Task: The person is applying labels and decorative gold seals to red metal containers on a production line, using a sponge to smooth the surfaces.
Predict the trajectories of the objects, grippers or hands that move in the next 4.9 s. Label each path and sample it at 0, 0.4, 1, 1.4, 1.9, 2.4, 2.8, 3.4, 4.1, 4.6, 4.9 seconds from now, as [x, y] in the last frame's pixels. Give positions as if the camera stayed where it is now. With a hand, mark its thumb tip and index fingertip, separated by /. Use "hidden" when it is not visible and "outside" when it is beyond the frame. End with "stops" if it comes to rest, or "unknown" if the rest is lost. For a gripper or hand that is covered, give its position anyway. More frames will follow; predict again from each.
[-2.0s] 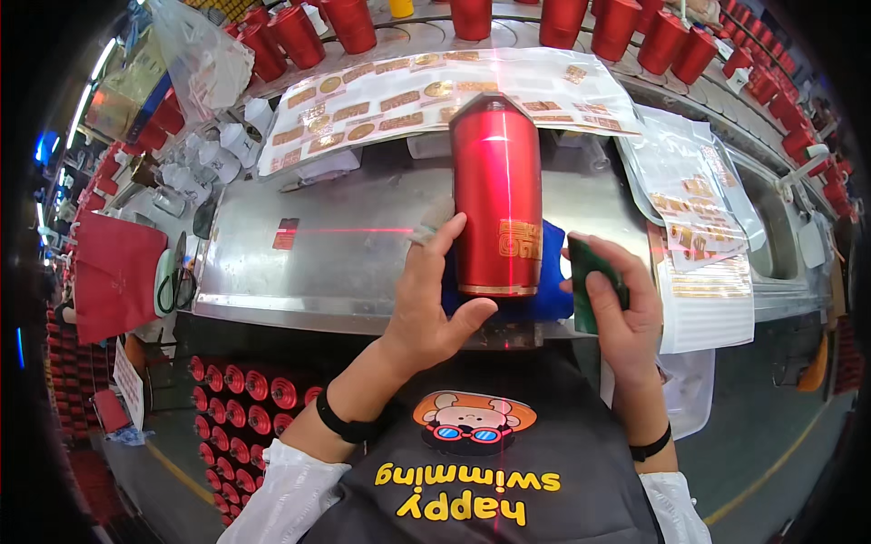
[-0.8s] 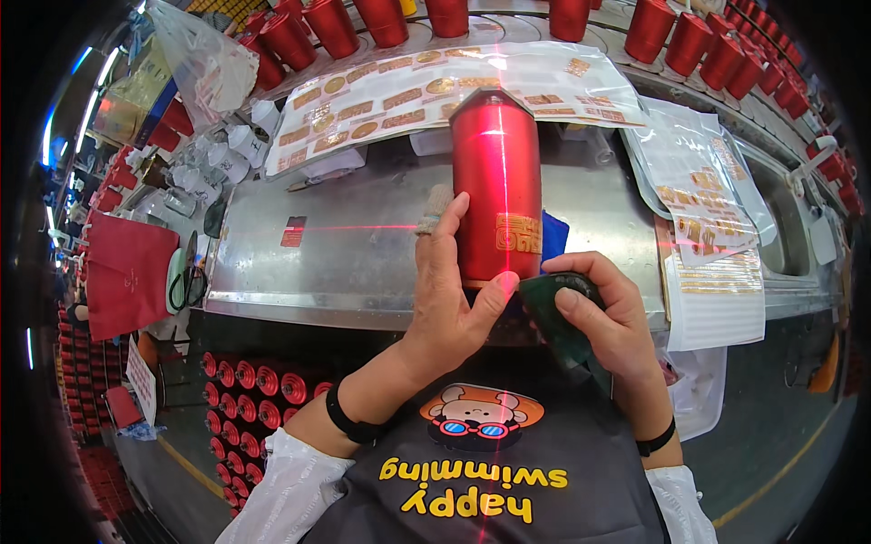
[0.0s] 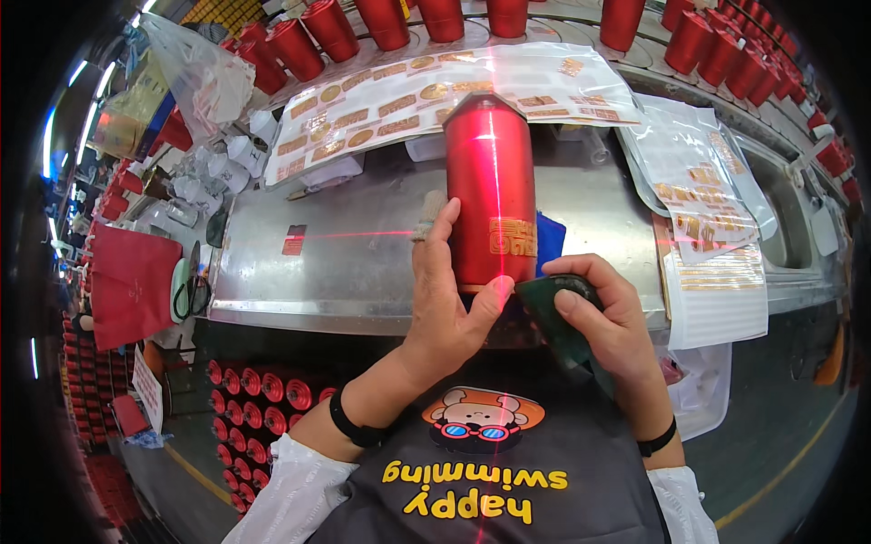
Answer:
dark green scraper: [558, 316] [560, 317] [558, 315] [565, 314] [577, 311] [510, 303] [515, 303] [523, 304] [527, 303] stops
left hand: [503, 281]/[451, 207] [494, 283]/[448, 208] [497, 284]/[446, 210] [477, 323]/[490, 319] [502, 318]/[517, 313] [471, 302]/[481, 256] [494, 285]/[481, 217] [493, 289]/[464, 214] [492, 289]/[467, 221] [495, 292]/[449, 217] [498, 296]/[450, 215]
right hand: [558, 296]/[547, 272] [561, 298]/[548, 272] [560, 296]/[546, 272] [566, 295]/[555, 270] [580, 292]/[571, 266] [530, 314]/[524, 305] [539, 316]/[530, 310] [550, 323]/[534, 304] unknown

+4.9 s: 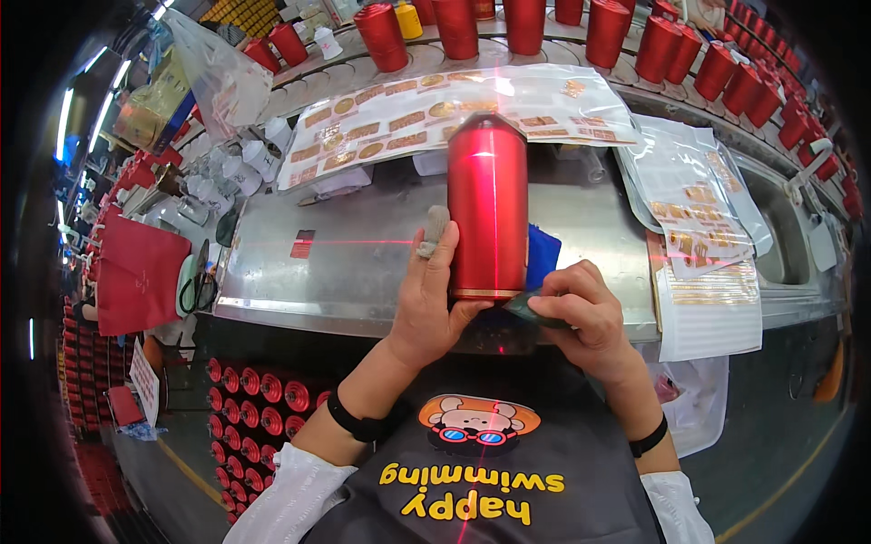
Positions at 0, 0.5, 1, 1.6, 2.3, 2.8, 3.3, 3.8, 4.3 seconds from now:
red metal bottle: [489, 211] [492, 211] [484, 220] [467, 247] [472, 240] [501, 231] stops
square gold seal decal: hidden hidden hidden [730, 192] [741, 183] [634, 148] [579, 142] [529, 156] [564, 143]
square gold seal decal: hidden hidden hidden hidden hidden [659, 159] [708, 168] hidden hidden
left hand: [494, 303]/[452, 225] [488, 295]/[445, 223] [480, 301]/[443, 233] [468, 343]/[422, 262] [468, 340]/[432, 255] [596, 157]/[588, 72] [563, 138]/[556, 136] [511, 158]/[508, 159] [555, 153]/[553, 146]
right hand: [543, 331]/[538, 307] [548, 335]/[541, 314] [734, 248]/[721, 227] [739, 197]/[749, 201] [747, 183]/[751, 183] [671, 152]/[675, 141] [712, 154]/[717, 155] [749, 193]/[755, 195] [578, 158]/[584, 149]

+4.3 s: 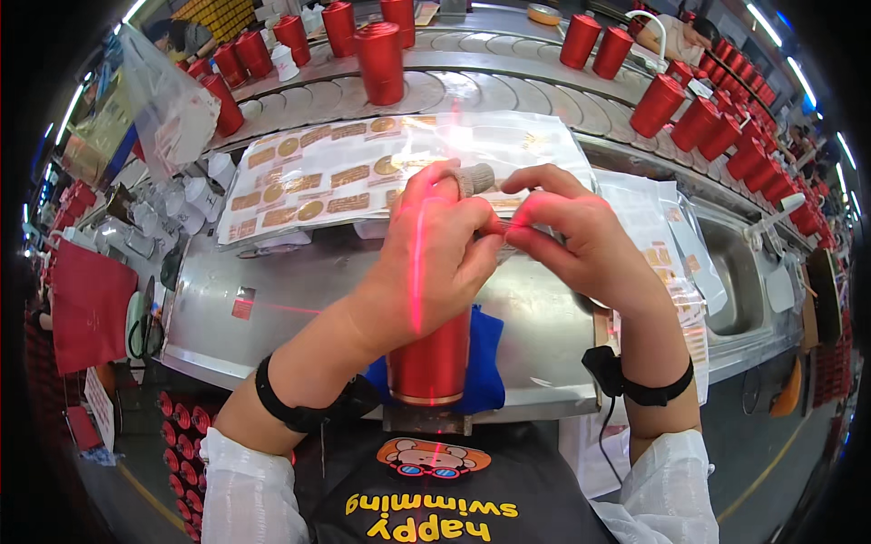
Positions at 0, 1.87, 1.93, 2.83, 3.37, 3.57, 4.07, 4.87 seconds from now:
red metal bottle: [429, 340] [424, 298] stops
square gold seal decal: [501, 228] [443, 273] [443, 272] [433, 269] stops
left hand: [490, 242]/[489, 233] [430, 265]/[398, 219] [431, 268]/[397, 220] [406, 257]/[396, 215] [418, 273]/[394, 221] [415, 274]/[393, 221] [422, 267]/[395, 220] [408, 254]/[399, 214]
right hand: [515, 244]/[522, 233] [451, 261]/[472, 255] [450, 265]/[472, 258] [458, 266]/[473, 262] [439, 286]/[469, 266] [437, 285]/[471, 265] [434, 283]/[469, 266] [449, 274]/[471, 257]

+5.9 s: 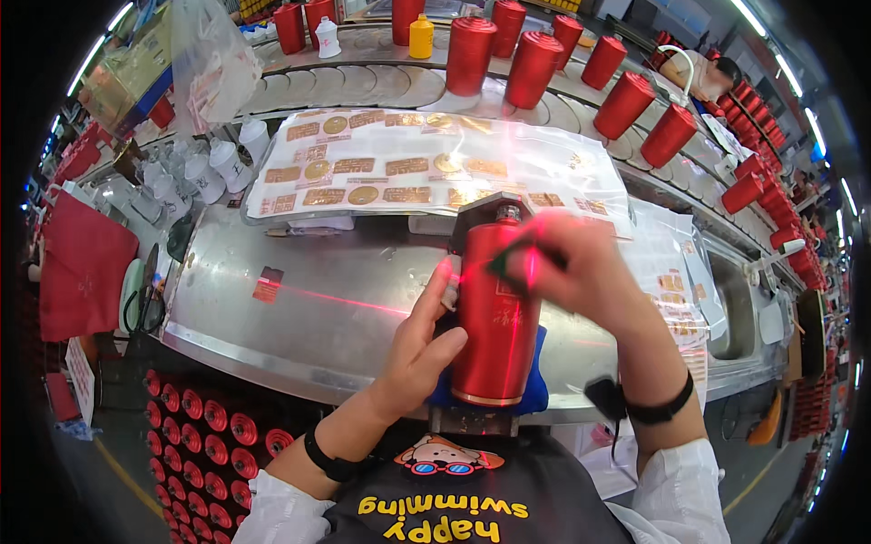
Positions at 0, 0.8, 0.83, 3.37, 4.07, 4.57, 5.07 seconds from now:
red metal bottle: hidden hidden hidden [268, 485] [500, 325] [490, 313] [485, 313]
dark green scraper: [514, 264] [510, 275] [514, 230] hidden hidden hidden [688, 264]
left hand: [456, 336]/[444, 263] [490, 407]/[502, 352] [485, 407]/[495, 353] [276, 473]/[257, 473] [479, 406]/[479, 323] [479, 395]/[449, 306] [475, 395]/[450, 299]

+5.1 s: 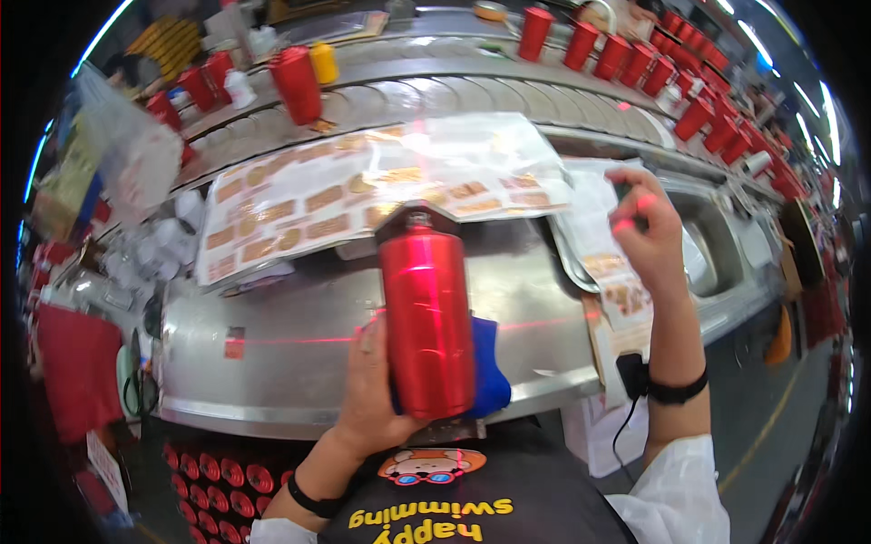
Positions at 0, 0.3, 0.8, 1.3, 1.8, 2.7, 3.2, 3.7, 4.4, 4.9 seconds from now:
red metal bottle: [426, 321] [417, 327] [412, 329] [413, 328] [400, 329] [404, 336] [410, 343] [415, 338] [440, 331] [437, 331]
dark green scraper: [634, 215] [671, 200] [651, 257] [646, 272] hidden hidden hidden hidden [636, 213] [482, 249]
gold decal with large characters: hidden hidden hidden hidden hidden hidden [598, 181] [572, 172] [547, 252] [441, 297]
left hand: [440, 401]/[384, 316] [438, 409]/[380, 325] [435, 407]/[381, 322] [429, 405]/[372, 324] [417, 408]/[359, 330] [427, 412]/[373, 332] [432, 419]/[372, 339] [437, 411]/[380, 330] [446, 414]/[390, 325] [456, 332]/[385, 261]
right hand: [621, 223]/[618, 218] [652, 199]/[660, 194] [618, 278]/[635, 274] [615, 294]/[630, 295] [668, 261]/[655, 248] [593, 197]/[581, 174] [588, 169]/[593, 161] [582, 159]/[589, 157] [579, 222]/[594, 214] [450, 259]/[457, 247]

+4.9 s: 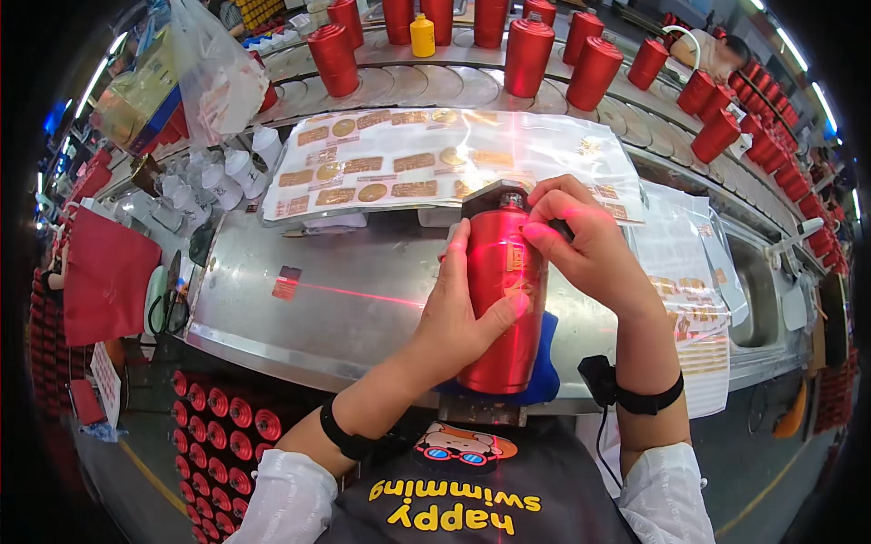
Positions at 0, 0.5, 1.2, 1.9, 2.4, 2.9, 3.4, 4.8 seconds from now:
red metal bottle: [502, 299] [497, 294] [495, 293] [494, 291] stops
dark green scraper: [559, 231] [549, 227] [544, 224] [546, 254] [546, 274] [547, 275] [542, 283] hidden
gold decal with large characters: [514, 268] [505, 268] [501, 266] [502, 266] [500, 265] stops
left hand: [523, 301]/[465, 228] [508, 292]/[462, 228] [500, 286]/[461, 228] [497, 281]/[459, 223] [495, 277]/[460, 223] [482, 268]/[459, 223] [482, 270]/[460, 224] [501, 273]/[458, 217]
right hand: [531, 235]/[538, 225] [519, 230]/[531, 225] [515, 226]/[526, 222] [543, 227]/[540, 206] [526, 280]/[534, 228] [526, 282]/[533, 232] [510, 288]/[536, 230] [519, 265]/[532, 231]

